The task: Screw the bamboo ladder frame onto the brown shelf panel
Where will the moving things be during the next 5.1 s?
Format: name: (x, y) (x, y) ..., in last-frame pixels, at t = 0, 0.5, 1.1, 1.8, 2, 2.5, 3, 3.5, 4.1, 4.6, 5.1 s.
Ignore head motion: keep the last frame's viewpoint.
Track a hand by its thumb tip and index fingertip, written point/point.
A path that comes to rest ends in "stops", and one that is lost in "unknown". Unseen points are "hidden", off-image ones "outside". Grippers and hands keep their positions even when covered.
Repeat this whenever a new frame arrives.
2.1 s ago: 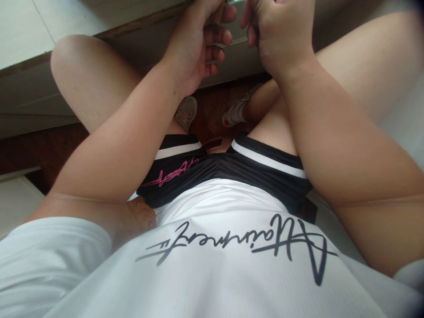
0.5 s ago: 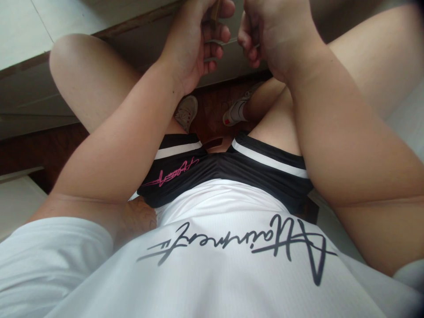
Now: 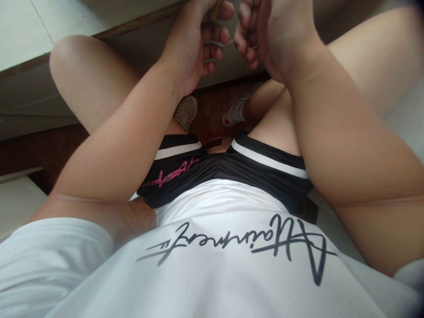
right hand: outside/(243, 19) outside/(248, 29) outside/(251, 24) outside/(252, 29) outside/(252, 34) outside/(253, 31) outside/(255, 32) outside/(253, 26) outside/(253, 24) outside/(250, 25) outside/(253, 16)

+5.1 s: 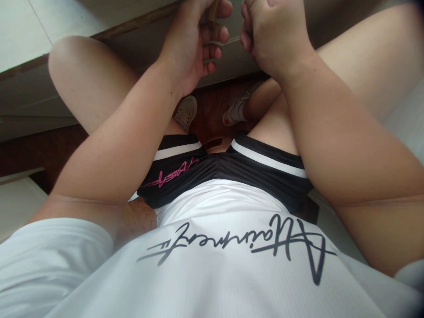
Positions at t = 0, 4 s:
bamboo ladder frame with brown shelf panel: (213, 11) outside
left hand: outside/(231, 16) (180, 71)/(196, 105)
right hand: outside/(253, 15) outside/(239, 24)

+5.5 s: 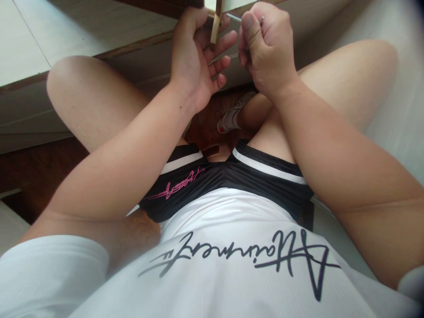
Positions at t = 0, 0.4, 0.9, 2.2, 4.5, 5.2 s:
silver hex key: (236, 19) (236, 14) (235, 19) (240, 12) (235, 31) (231, 30)
left hand: (206, 7)/(232, 22) (208, 1)/(233, 24) (222, 2)/(231, 28) (227, 6)/(231, 30) (216, 7)/(231, 41) (214, 6)/(229, 39)
right hand: (244, 8)/(240, 51) (247, 3)/(240, 46) (241, 9)/(240, 49) outside/(244, 43) (239, 15)/(248, 53) (234, 14)/(244, 56)

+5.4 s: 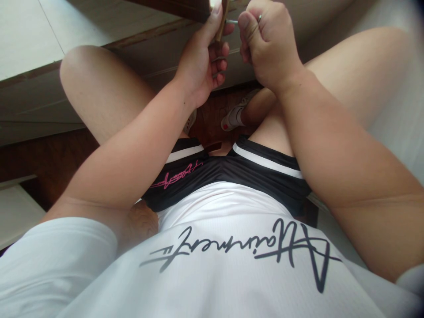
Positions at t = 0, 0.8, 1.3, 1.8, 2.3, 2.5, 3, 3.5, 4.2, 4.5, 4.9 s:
left hand: outside/(235, 31) outside/(232, 30) outside/(235, 35) (217, 5)/(234, 35) (215, 4)/(233, 31) (216, 3)/(234, 34) (216, 7)/(233, 35) (218, 1)/(234, 35) stops
right hand: (237, 7)/(244, 49) (234, 8)/(242, 49) (243, 8)/(257, 40) (243, 5)/(254, 46) (235, 5)/(246, 55) (238, 5)/(248, 53) (243, 9)/(257, 43) (240, 7)/(250, 52) (232, 9)/(240, 51) (241, 15)/(255, 43) (243, 3)/(253, 40)

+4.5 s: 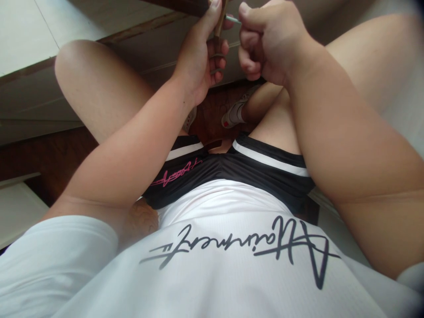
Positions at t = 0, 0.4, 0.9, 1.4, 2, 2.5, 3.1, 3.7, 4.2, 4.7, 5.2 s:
silver hex key: (235, 20) (235, 17) (236, 20) (235, 18) (232, 19) (229, 16) (226, 19) (225, 17) (227, 27) (224, 23) (220, 35)
bamboo ladder frame with brown shelf panel: (221, 16) (220, 16) (221, 17) (220, 17) (215, 10) (215, 10) (215, 10) (215, 10) (214, 13) (213, 10) (210, 19)
left hand: outside/(234, 27) outside/(232, 26) outside/(233, 26) (214, 3)/(232, 25) (311, 193)/(301, 223) unknown
right hand: (240, 7)/(255, 36) outside/(253, 33) (241, 5)/(257, 35) outside/(251, 42) outside/(249, 40) outside/(245, 42) (227, 0)/(240, 40) (220, 6)/(241, 52) (228, 11)/(249, 42) (221, 9)/(241, 55) (214, 18)/(243, 60)

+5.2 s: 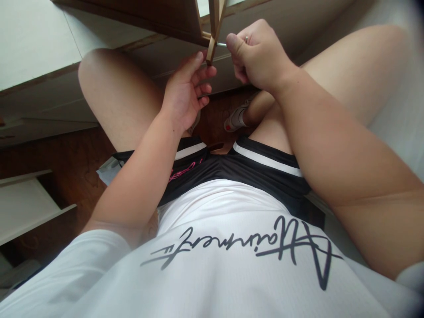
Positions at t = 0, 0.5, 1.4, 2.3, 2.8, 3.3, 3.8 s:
left hand: (203, 56)/(207, 47) (207, 59)/(203, 38) (204, 58)/(215, 55) (206, 59)/(207, 36) (205, 59)/(214, 52) (203, 58)/(211, 53) (205, 57)/(211, 47)
right hand: (218, 30)/(244, 67) (224, 36)/(249, 59) (231, 36)/(249, 55) (230, 31)/(248, 57) (229, 33)/(247, 57) (223, 33)/(244, 64) (229, 37)/(250, 58)

